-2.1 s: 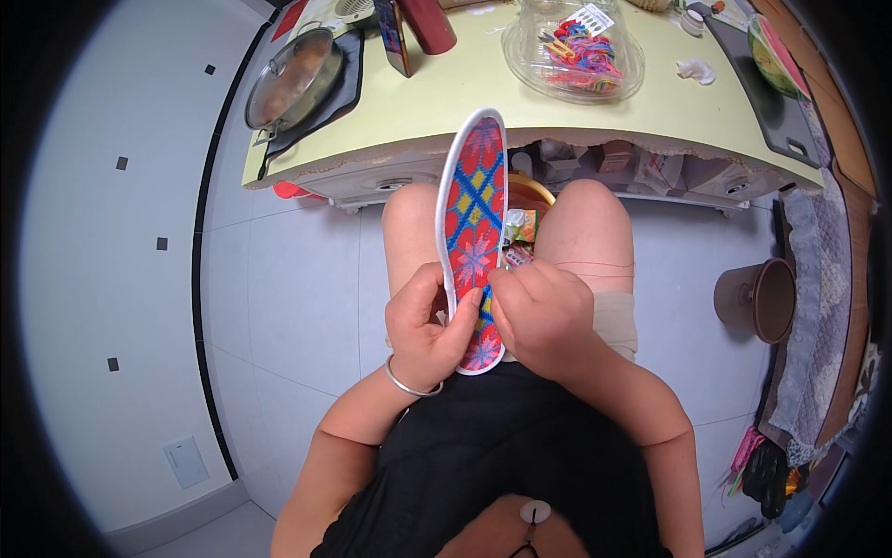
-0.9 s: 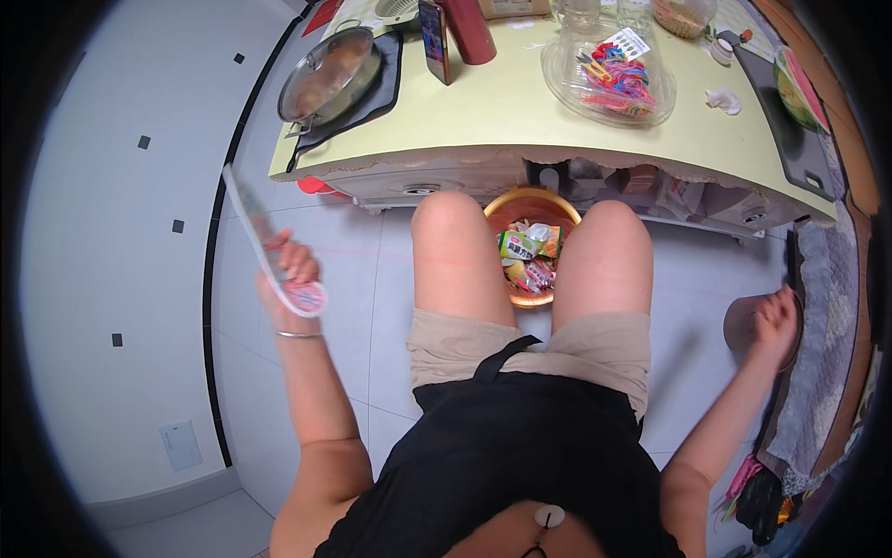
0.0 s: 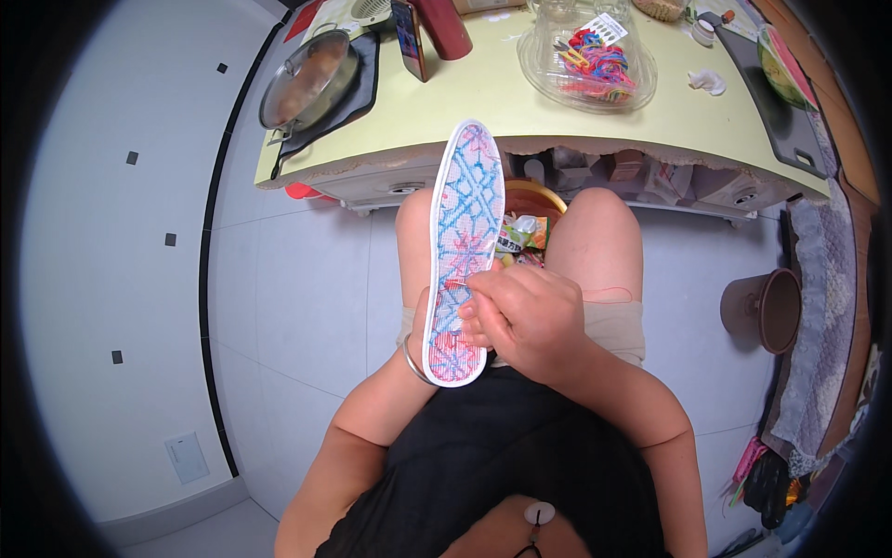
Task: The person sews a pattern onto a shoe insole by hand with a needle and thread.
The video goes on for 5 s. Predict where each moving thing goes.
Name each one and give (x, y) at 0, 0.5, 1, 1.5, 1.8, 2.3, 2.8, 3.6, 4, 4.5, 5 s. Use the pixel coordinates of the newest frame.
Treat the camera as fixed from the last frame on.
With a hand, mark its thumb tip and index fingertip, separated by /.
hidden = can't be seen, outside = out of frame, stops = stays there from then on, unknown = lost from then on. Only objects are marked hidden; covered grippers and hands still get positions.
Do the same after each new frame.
embroidered shoe insole: (463, 251) (469, 252) (496, 244) (500, 247) (490, 272) (487, 272) (481, 269) (503, 259) (499, 256) (487, 254) (396, 235)
sewing needle with red thread: (461, 283) (465, 282) (475, 287) (485, 291) (491, 293) (480, 302) (479, 300) hidden hidden (509, 280) (821, 242)
left hand: (472, 277)/(494, 273) (475, 266)/(500, 271) (491, 283)/(479, 257) (496, 285)/(489, 259) (476, 291)/(502, 287) (471, 288)/(495, 321) (464, 289)/(474, 318) (501, 294)/(490, 265) (502, 294)/(487, 261) (494, 291)/(480, 254) (408, 261)/(395, 239)
right hand: (485, 294)/(481, 284) (491, 293)/(486, 282) (523, 280)/(518, 277) (523, 287)/(516, 282) (506, 303)/(507, 298) (493, 318)/(501, 313) (493, 318)/(502, 313) (529, 292)/(527, 293) (536, 278)/(532, 263) (527, 291)/(524, 279) (839, 276)/(838, 275)

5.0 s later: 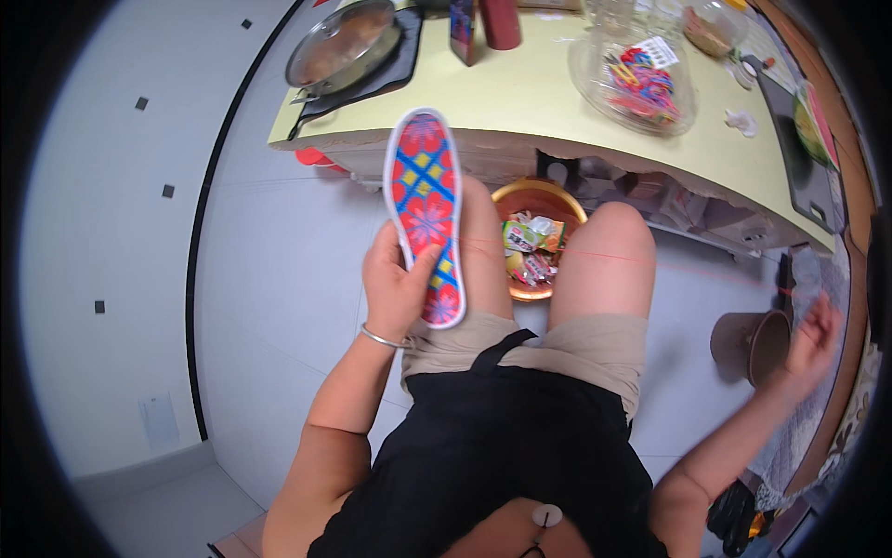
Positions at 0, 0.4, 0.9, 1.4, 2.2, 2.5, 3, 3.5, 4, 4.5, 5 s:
embroidered shoe insole: (426, 218) (434, 227) (520, 248) (538, 246) (514, 263) (503, 250) (502, 253) (500, 254) (504, 255) (526, 262) (512, 245)
sewing needle with red thread: (822, 296) (784, 316) (541, 278) (552, 274) (543, 286) (550, 279) (530, 290) (528, 291) (530, 291) stops
left hand: (434, 246)/(425, 221) (446, 251)/(435, 219) (508, 281)/(517, 261) (526, 323)/(530, 295) (527, 309)/(529, 277) (518, 298)/(513, 264) (517, 304)/(511, 267) (517, 306)/(512, 270) (518, 307)/(513, 270) (518, 311)/(518, 278) (508, 299)/(510, 262)
right hand: (833, 330)/(833, 329) (805, 326)/(808, 319) (541, 273)/(544, 279) (555, 268)/(562, 283) (547, 281)/(548, 291) (564, 286)/(566, 280) (544, 306)/(545, 302) (540, 304)/(543, 303) (544, 304)/(545, 302) (538, 307)/(544, 309) (547, 301)/(552, 301)

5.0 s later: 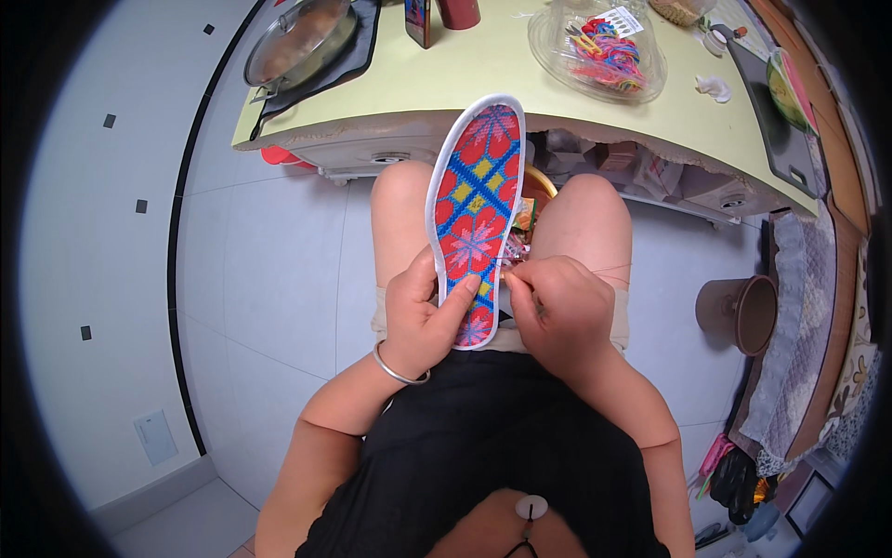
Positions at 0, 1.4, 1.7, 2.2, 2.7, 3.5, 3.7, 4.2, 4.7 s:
embroidered shoe insole: (474, 223) (233, 231) (414, 223) (447, 232) (462, 235) (504, 244) (501, 242) (460, 246) (460, 246)
sewing needle with red thread: (503, 273) (779, 338) (652, 221) (454, 275) (471, 275) (470, 277) (470, 277) (470, 279) (463, 282)
left hand: (475, 280)/(473, 242) (227, 236)/(240, 209) (406, 239)/(455, 223) (435, 255)/(480, 253) (450, 258)/(495, 249) (501, 289)/(483, 257) (498, 289)/(483, 253) (441, 275)/(466, 291) (445, 272)/(477, 281)
right hand: (516, 279)/(521, 278) (795, 329)/(795, 331) (661, 235)/(661, 222) (482, 287)/(479, 276) (490, 283)/(494, 274) (525, 274)/(516, 250) (526, 278)/(520, 263) (490, 296)/(494, 285) (488, 294)/(485, 283)

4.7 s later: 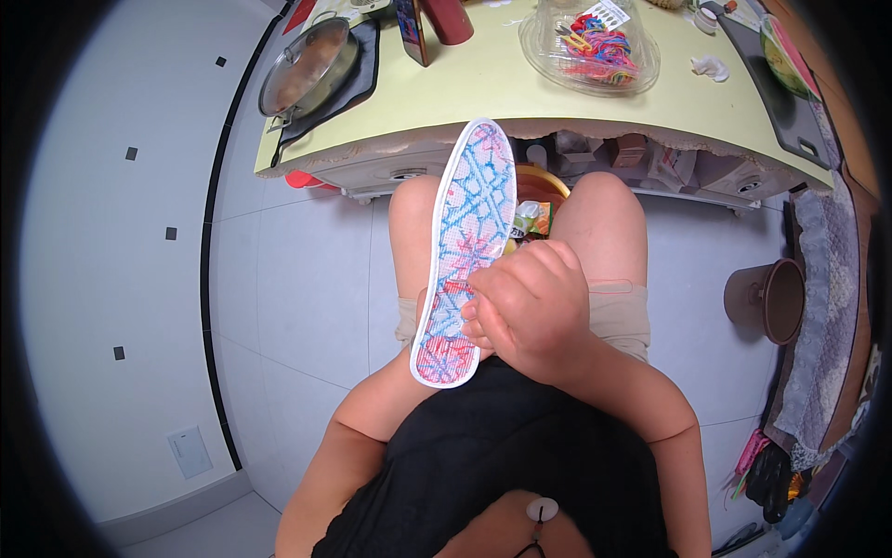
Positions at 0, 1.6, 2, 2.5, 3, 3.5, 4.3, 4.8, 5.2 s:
embroidered shoe insole: (467, 251) (505, 249) (492, 237) (279, 218) (446, 222) (454, 222) (491, 232) (475, 232) (373, 202)
sewing needle with red thread: (464, 283) hidden (504, 270) (848, 305) (522, 261) (493, 263) (498, 265) (593, 235) (637, 222)
left hand: (455, 277)/(484, 283) (506, 291)/(492, 256) (498, 282)/(486, 247) (302, 237)/(294, 240) (462, 267)/(448, 230) (471, 274)/(455, 232) (482, 277)/(472, 267) (479, 276)/(476, 242) (385, 258)/(380, 216)
right hand: (490, 294)/(483, 282) (528, 272)/(517, 253) (528, 278)/(524, 265) (856, 297)/(856, 310) (552, 268)/(551, 256) (511, 277)/(511, 268) (507, 281)/(514, 274) (519, 264)/(500, 251) (661, 203)/(652, 192)

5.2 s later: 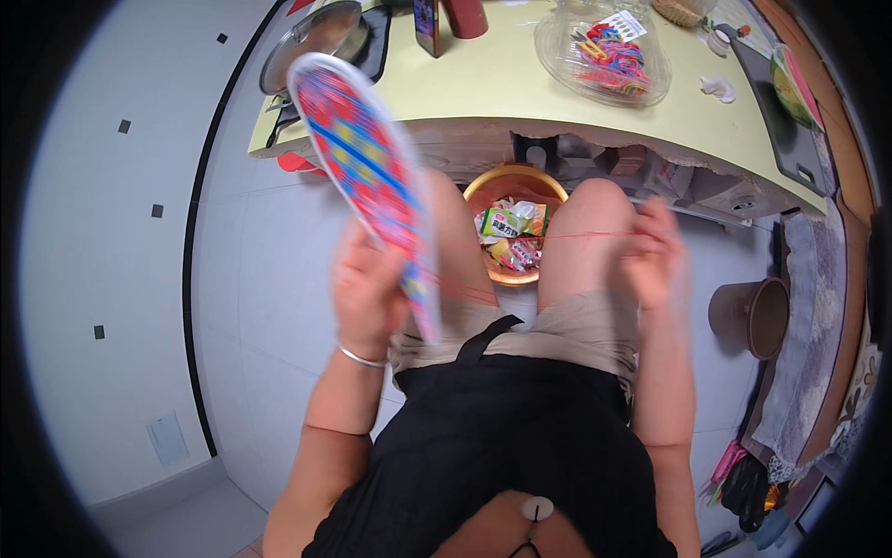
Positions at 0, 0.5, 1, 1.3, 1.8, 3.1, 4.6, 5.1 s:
embroidered shoe insole: (376, 193) (372, 232) (468, 248) (470, 246) (478, 246) (480, 221) hidden (481, 216)
sewing needle with red thread: (634, 230) (754, 243) (476, 277) (477, 277) (477, 277) (532, 244) (486, 257) (494, 260)
left hand: (386, 251)/(381, 208) (358, 248)/(401, 212) (460, 261)/(511, 254) (460, 270)/(505, 254) (443, 268)/(523, 255) (476, 267)/(470, 252) unknown
right hand: (660, 214)/(651, 202) (759, 252)/(758, 237) (496, 297)/(500, 282) (491, 300)/(497, 282) (492, 303)/(502, 283) (588, 268)/(593, 258) (504, 267)/(506, 259) (504, 276)/(511, 267)

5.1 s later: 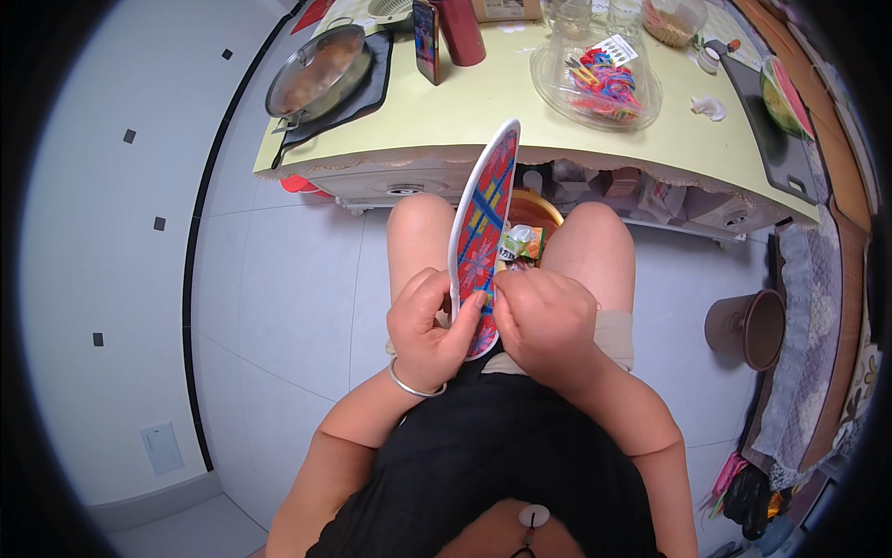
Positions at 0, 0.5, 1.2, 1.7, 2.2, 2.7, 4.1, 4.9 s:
embroidered shoe insole: (481, 240) (476, 239) (497, 257) (254, 244) (458, 253) (461, 255) (473, 261) (496, 256)
sewing needle with red thread: (493, 282) (499, 280) (734, 323) (784, 333) (481, 284) (471, 289) (476, 289) (512, 289)
left hand: (479, 293)/(468, 278) (477, 289)/(467, 271) (483, 294)/(483, 253) (252, 256)/(266, 225) (448, 274)/(503, 268) (457, 270)/(496, 273) (467, 283)/(513, 272) (481, 282)/(489, 263)
right hand: (503, 297)/(509, 288) (511, 293)/(517, 290) (533, 260)/(518, 249) (791, 314)/(793, 308) (508, 294)/(503, 285) (492, 303)/(492, 295) (502, 300)/(500, 292) (511, 292)/(509, 288)

